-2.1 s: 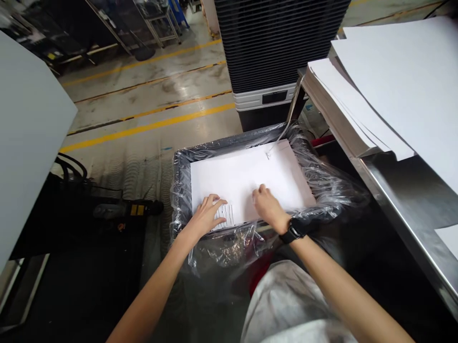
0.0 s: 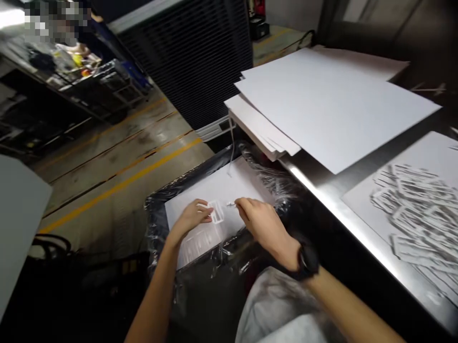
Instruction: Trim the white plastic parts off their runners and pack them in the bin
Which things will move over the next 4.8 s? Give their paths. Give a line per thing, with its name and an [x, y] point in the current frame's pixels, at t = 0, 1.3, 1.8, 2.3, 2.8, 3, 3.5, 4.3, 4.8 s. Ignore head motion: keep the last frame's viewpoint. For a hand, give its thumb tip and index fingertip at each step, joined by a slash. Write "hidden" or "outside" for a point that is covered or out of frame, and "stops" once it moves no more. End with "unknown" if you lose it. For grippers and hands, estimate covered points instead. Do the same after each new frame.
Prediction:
white plastic frame part: hidden hidden hidden outside [229, 204] [232, 211] [212, 232] hidden hidden
white plastic frame part: hidden hidden hidden outside [290, 210] [244, 200] [255, 208] hidden hidden
left hand: [217, 202]/[216, 203] [234, 207]/[234, 207] [373, 214]/[388, 206] outside [232, 198]/[230, 195] [234, 210]/[232, 205] [212, 227]/[211, 219] [234, 215]/[232, 210] [341, 209]/[351, 204]
right hand: [241, 213]/[237, 211] [291, 230]/[285, 224] outside outside unknown

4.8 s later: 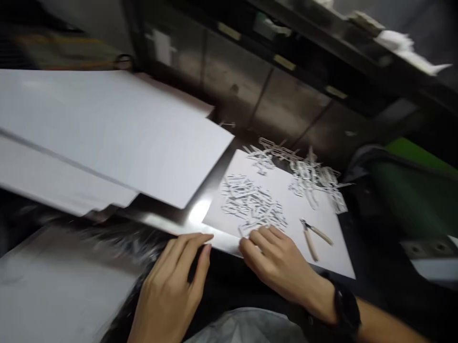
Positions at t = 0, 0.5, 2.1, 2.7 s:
white plastic frame part: hidden hidden outside [42, 338]
white plastic frame part: hidden hidden [161, 260] [108, 291]
left hand: [196, 258]/[204, 244] [260, 223]/[252, 210] outside [33, 338]/[24, 334]
right hand: [243, 246]/[242, 252] [255, 180]/[246, 188] [147, 262]/[128, 264] [103, 306]/[102, 288]

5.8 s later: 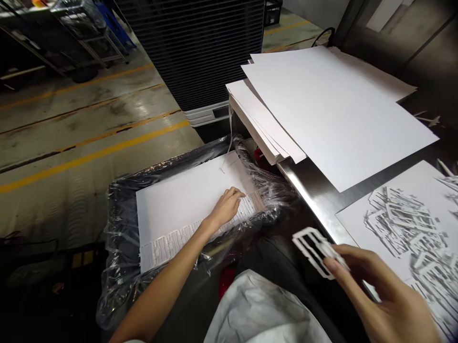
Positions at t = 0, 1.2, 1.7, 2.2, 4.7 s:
white plastic frame part: hidden [433, 294] [344, 276] [270, 261] hidden

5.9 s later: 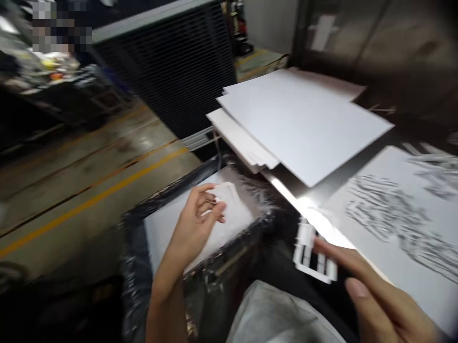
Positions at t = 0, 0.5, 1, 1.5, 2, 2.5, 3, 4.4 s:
white plastic frame part: [225, 195] [159, 238] [162, 247] hidden hidden hidden hidden hidden
white plastic frame part: hidden [190, 231] [186, 239] hidden hidden hidden hidden hidden
white plastic frame part: hidden hidden hidden hidden [374, 207] [323, 220] [157, 231] hidden
white plastic frame part: hidden hidden hidden hidden outside [441, 259] [202, 224] [203, 224]
left hand: [230, 203]/[223, 191] [173, 233]/[170, 228] [175, 241]/[172, 235] [297, 223]/[320, 213] [367, 212]/[376, 208] [311, 209]/[302, 199] [157, 222]/[153, 219] [195, 229]/[193, 220]

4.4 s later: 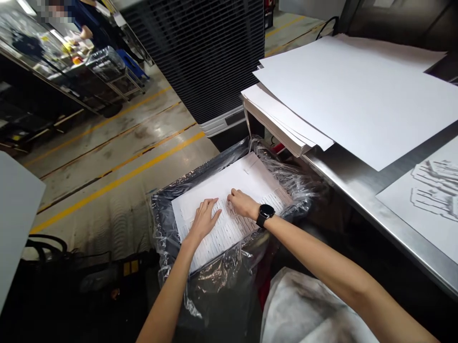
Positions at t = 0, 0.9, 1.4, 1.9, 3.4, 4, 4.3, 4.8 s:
white plastic frame part: hidden hidden hidden [218, 187] [182, 208] hidden hidden hidden
white plastic frame part: hidden hidden outside [292, 202] [246, 199] hidden hidden hidden
left hand: [222, 210]/[220, 201] [326, 195]/[333, 179] outside [228, 188]/[223, 184] [189, 205]/[186, 199] [226, 204]/[222, 199] [326, 192]/[347, 183] outside
right hand: [226, 208]/[226, 200] outside outside [285, 194]/[282, 184] [241, 202]/[241, 193] [260, 211]/[254, 201] outside outside

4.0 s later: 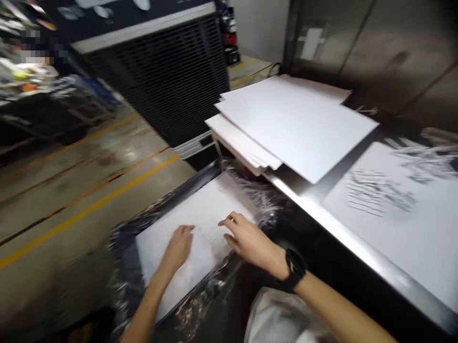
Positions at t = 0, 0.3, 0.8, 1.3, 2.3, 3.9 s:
white plastic frame part: hidden hidden [371, 163] [198, 204] [211, 205] hidden
white plastic frame part: hidden [398, 185] [424, 178] [269, 216] [235, 200] hidden
left hand: [197, 231]/[194, 227] [273, 210]/[287, 201] [394, 167]/[391, 157] [203, 200]/[199, 195] [222, 206]/[217, 200] [231, 199]/[228, 194]
right hand: [225, 236]/[220, 227] [410, 195]/[398, 190] [451, 181]/[452, 188] [275, 213]/[269, 209] [231, 204]/[233, 197] [377, 187]/[371, 174]

